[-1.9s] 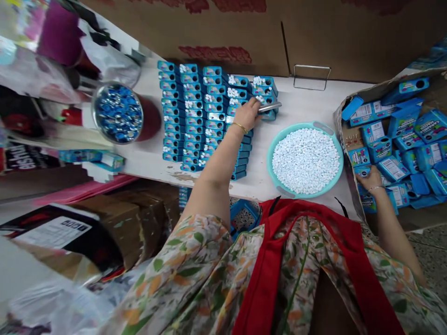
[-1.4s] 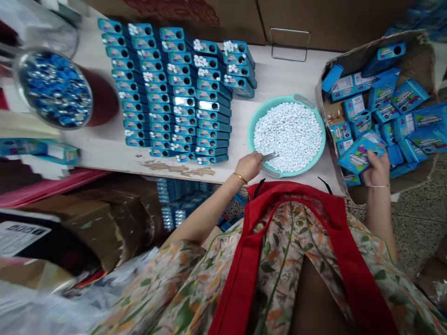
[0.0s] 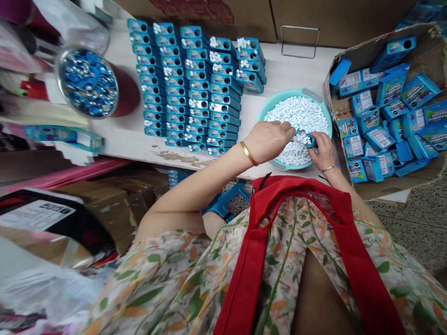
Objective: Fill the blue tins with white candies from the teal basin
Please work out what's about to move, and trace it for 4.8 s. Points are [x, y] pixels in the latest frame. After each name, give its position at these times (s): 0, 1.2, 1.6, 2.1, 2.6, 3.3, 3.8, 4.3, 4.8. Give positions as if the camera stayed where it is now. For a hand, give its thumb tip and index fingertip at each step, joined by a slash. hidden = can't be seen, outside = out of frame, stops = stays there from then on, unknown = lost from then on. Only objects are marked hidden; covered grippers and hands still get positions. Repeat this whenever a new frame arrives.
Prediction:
narrow metal scoop: [298, 132] hidden [289, 135] [300, 134] [297, 136] [294, 138] [294, 129] [291, 135] [292, 138]
blue candy tin: [310, 140] [329, 129] [322, 135] [307, 137] [326, 134] [309, 137] [311, 137] [325, 136] [311, 137]
left hand: [286, 138]/[290, 139] [298, 136]/[301, 133] [280, 141]/[282, 136] [290, 138]/[291, 143] [290, 140]/[292, 138] [285, 142]/[287, 138] [278, 133]/[280, 134] [291, 138]/[293, 135] [282, 141]/[284, 136]
right hand: [309, 147]/[306, 134] [318, 141]/[326, 118] [318, 143]/[325, 132] [307, 144]/[307, 132] [319, 141]/[329, 131] [310, 145]/[311, 132] [309, 144]/[312, 132] [319, 143]/[330, 133] [310, 145]/[313, 133]

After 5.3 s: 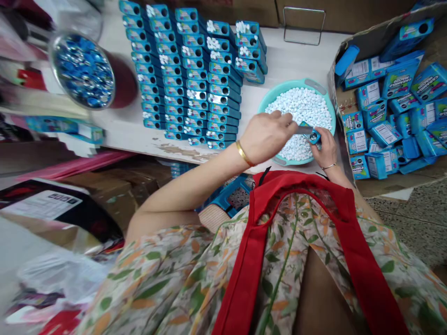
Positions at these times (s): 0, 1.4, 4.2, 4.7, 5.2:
narrow metal scoop: [302, 129] [302, 132] hidden [290, 126] [296, 130]
blue candy tin: [311, 133] [304, 136] [252, 79] stops
blue candy tin: [375, 114] [375, 114] hidden [318, 132] [307, 134]
left hand: [288, 129]/[289, 131] [292, 136]/[290, 142] [295, 131]/[297, 124] [283, 134]/[285, 125] [284, 131]/[290, 129]

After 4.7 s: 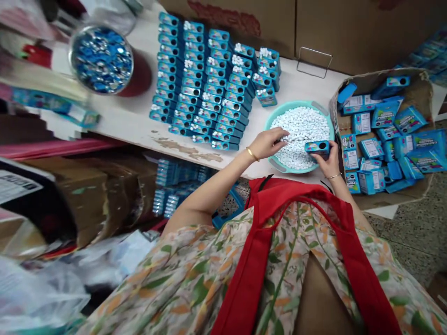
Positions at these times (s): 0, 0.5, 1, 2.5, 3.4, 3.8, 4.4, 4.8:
narrow metal scoop: [294, 139] [300, 142] [302, 142] [309, 141] [297, 143] [299, 143] [280, 139] [297, 146]
blue candy tin: [317, 147] [308, 147] [310, 145] [313, 145] [328, 141] [312, 144] [324, 140] [328, 140]
left hand: [287, 144]/[289, 137] [290, 141]/[294, 140] [293, 140]/[296, 146] [300, 142]/[301, 144] [291, 149]/[293, 145] [291, 145]/[293, 142] [274, 140]/[276, 139] [294, 150]/[295, 145]
right hand: [310, 156]/[325, 141] [303, 153]/[311, 142] [304, 151]/[311, 142] [309, 154]/[311, 143] [323, 151]/[333, 142] [311, 153]/[313, 142] [319, 151]/[327, 141] [323, 152]/[333, 142]

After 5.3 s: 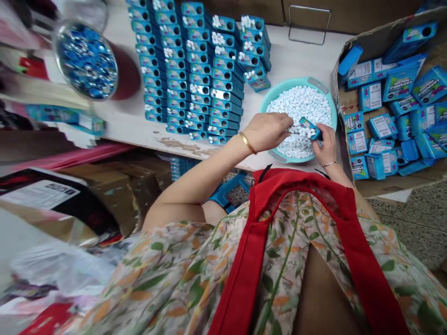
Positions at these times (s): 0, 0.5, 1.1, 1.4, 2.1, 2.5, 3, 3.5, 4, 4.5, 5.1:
narrow metal scoop: [298, 130] [283, 120] [299, 131] [293, 131] [312, 124] [277, 80] [261, 80] [282, 139] [296, 134] [296, 129] [303, 128]
blue candy tin: [311, 128] [314, 129] [330, 124] [311, 129] [305, 136] [272, 90] [255, 84] [251, 83] stops
blue candy tin: [353, 121] [353, 121] [353, 121] [353, 121] [353, 121] [353, 121] [354, 110] [365, 128] [319, 156] [316, 131] [307, 130]
left hand: [286, 132]/[290, 128] [274, 125]/[277, 125] [290, 136]/[292, 132] [283, 135]/[286, 130] [297, 141]/[301, 123] [267, 101]/[268, 87] [253, 93]/[255, 80] [276, 143]/[276, 142] [296, 136]/[298, 131] [285, 134]/[289, 127] [296, 129]/[294, 130]
right hand: [311, 137]/[313, 126] [313, 138]/[318, 126] [324, 135]/[335, 123] [313, 139]/[316, 126] [303, 145]/[308, 133] [355, 121]/[366, 118] [350, 125]/[363, 119] [367, 147]/[389, 130] [321, 160]/[325, 152] [314, 141]/[319, 127] [309, 140]/[308, 126]

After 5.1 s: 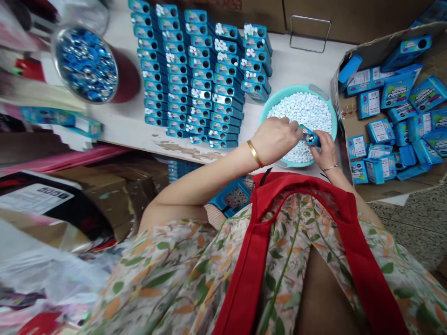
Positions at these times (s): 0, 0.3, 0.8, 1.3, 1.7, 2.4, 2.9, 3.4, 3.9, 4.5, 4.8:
narrow metal scoop: [305, 134] [280, 128] [297, 134] [307, 131] [281, 131] [292, 136] [308, 133] [282, 123] [298, 131] [307, 134] [292, 129]
blue candy tin: [309, 137] [321, 131] [332, 132] [312, 135] [320, 133] [327, 132] [311, 136] [320, 133] [330, 132] [311, 137] [314, 135]
left hand: [298, 135]/[296, 136] [276, 131]/[279, 130] [289, 139]/[293, 134] [295, 134]/[298, 133] [275, 136]/[278, 131] [287, 140]/[288, 134] [297, 135]/[298, 136] [277, 126]/[279, 126] [293, 135]/[295, 130] [296, 137]/[300, 136] [278, 136]/[282, 133]
right hand: [310, 145]/[309, 131] [318, 141]/[325, 129] [325, 142]/[336, 130] [312, 142]/[311, 130] [317, 142]/[322, 130] [321, 141]/[331, 129] [310, 144]/[309, 130] [317, 142]/[323, 130] [323, 141]/[334, 129] [311, 145]/[310, 132] [313, 144]/[316, 132]

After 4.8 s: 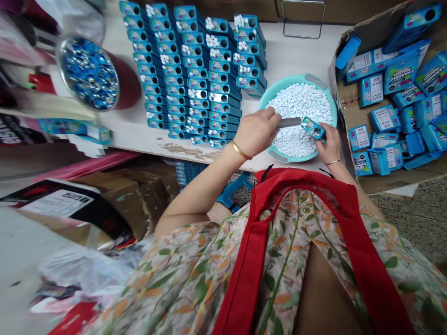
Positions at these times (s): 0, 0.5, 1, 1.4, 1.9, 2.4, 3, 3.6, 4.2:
narrow metal scoop: [289, 122] [297, 135] [297, 132] [299, 127] [290, 114] [244, 93] [275, 146] [296, 132] [297, 127]
blue candy tin: [313, 128] [328, 125] [309, 129] [308, 134] [292, 123] [245, 101] [246, 97] stops
blue candy tin: [385, 118] [385, 118] [385, 118] [385, 118] [379, 119] [372, 114] [340, 146] [317, 138] [310, 128]
left hand: [276, 130]/[279, 127] [296, 138]/[298, 134] [285, 137]/[288, 132] [292, 136]/[295, 125] [282, 129]/[283, 118] [247, 106]/[238, 101] [269, 150]/[269, 148] [297, 135]/[298, 129] [286, 130]/[290, 125]
right hand: [313, 137]/[316, 124] [323, 135]/[333, 122] [311, 138]/[310, 125] [307, 140]/[308, 128] [360, 119]/[369, 114] [355, 122]/[378, 109] [346, 138]/[338, 134] [319, 128]/[319, 129] [310, 137]/[311, 123]

